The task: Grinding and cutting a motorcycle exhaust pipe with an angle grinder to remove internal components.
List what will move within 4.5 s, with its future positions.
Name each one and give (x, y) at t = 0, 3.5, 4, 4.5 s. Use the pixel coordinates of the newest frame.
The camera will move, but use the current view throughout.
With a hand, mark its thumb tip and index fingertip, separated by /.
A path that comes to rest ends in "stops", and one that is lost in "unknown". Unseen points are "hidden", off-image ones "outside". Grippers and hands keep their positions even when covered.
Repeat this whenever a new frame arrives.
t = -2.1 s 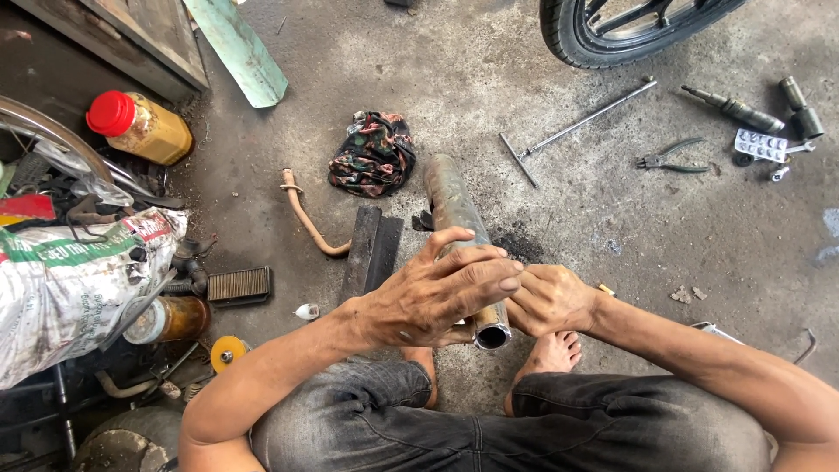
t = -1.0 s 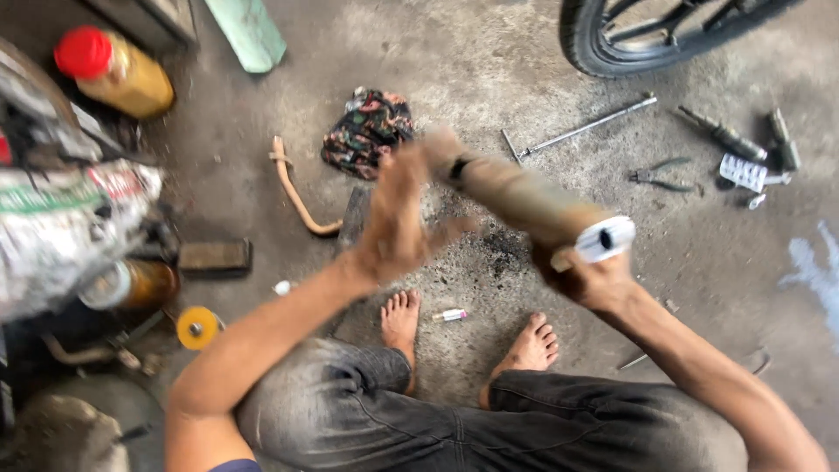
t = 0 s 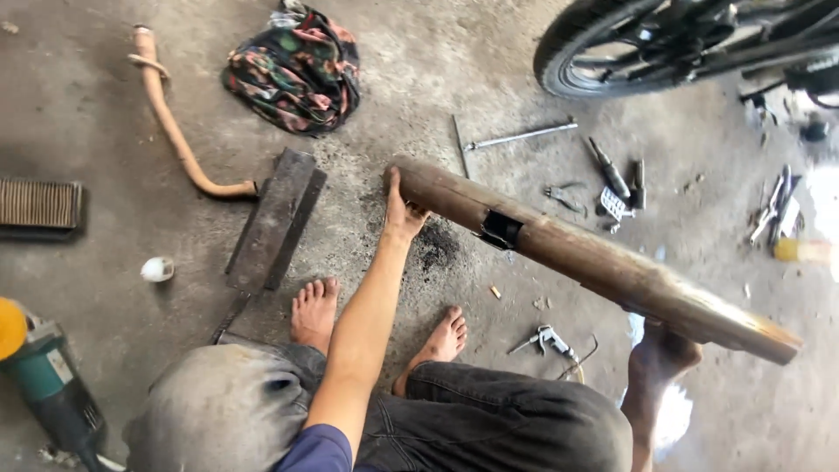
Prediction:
rusty motorcycle exhaust muffler: (577, 252) (345, 90) (325, 86) (356, 99)
left hand: (388, 169)/(413, 186) outside outside outside
right hand: (656, 303)/(655, 314) (438, 304)/(438, 302) (440, 304)/(438, 304) (454, 297)/(454, 293)

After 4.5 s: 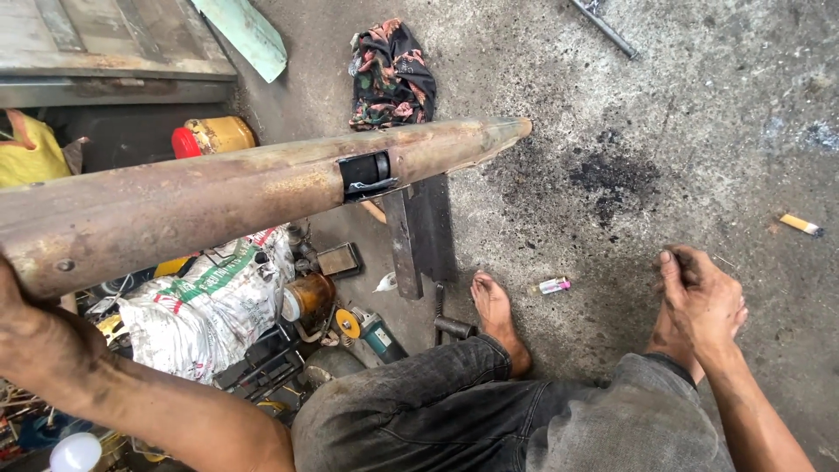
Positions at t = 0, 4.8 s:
rusty motorcycle exhaust muffler: (278, 184) (295, 210)
left hand: (4, 258)/outside (19, 322)/outside

